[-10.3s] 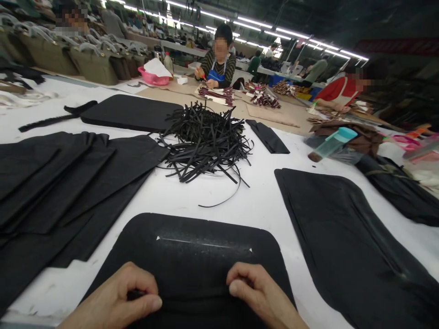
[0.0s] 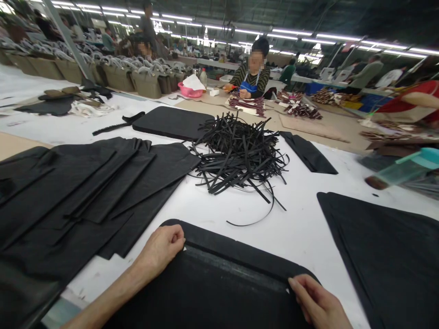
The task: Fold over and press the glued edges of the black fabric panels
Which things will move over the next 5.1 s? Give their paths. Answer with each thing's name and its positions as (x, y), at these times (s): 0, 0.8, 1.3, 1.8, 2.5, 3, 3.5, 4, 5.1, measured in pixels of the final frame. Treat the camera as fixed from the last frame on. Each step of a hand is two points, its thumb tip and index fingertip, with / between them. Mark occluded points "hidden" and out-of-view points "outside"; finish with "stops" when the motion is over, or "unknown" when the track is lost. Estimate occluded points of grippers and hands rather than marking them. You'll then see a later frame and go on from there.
black fabric panel with slit: (216, 294) (230, 301) (228, 292) (228, 293) (227, 298) (228, 299) (230, 298) (226, 295) (248, 268)
left hand: (182, 239)/(180, 247) (179, 252)/(195, 248) unknown
right hand: (289, 280)/(294, 298) (292, 281)/(302, 301) (296, 284)/(302, 301) (296, 283)/(303, 300) (283, 287)/(271, 276) (267, 295)/(252, 266) (291, 311)/(268, 277) (311, 318)/(282, 284) (269, 284)/(260, 268)

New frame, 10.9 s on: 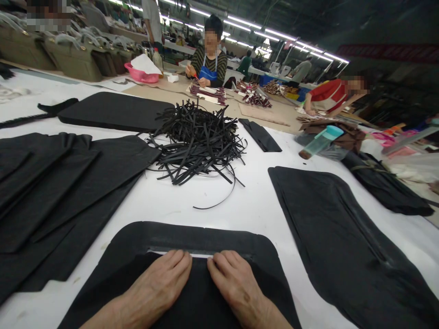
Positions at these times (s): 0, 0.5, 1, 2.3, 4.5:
black fabric panel with slit: (189, 285) (187, 281) (185, 279) (191, 279) (240, 245)
left hand: (179, 272)/(195, 262) (166, 276)/(188, 269) (163, 277)/(187, 268) (146, 271)/(162, 266) unknown
right hand: (215, 272)/(205, 263) (252, 275)/(239, 264) (262, 277)/(248, 260) (198, 270)/(188, 256) unknown

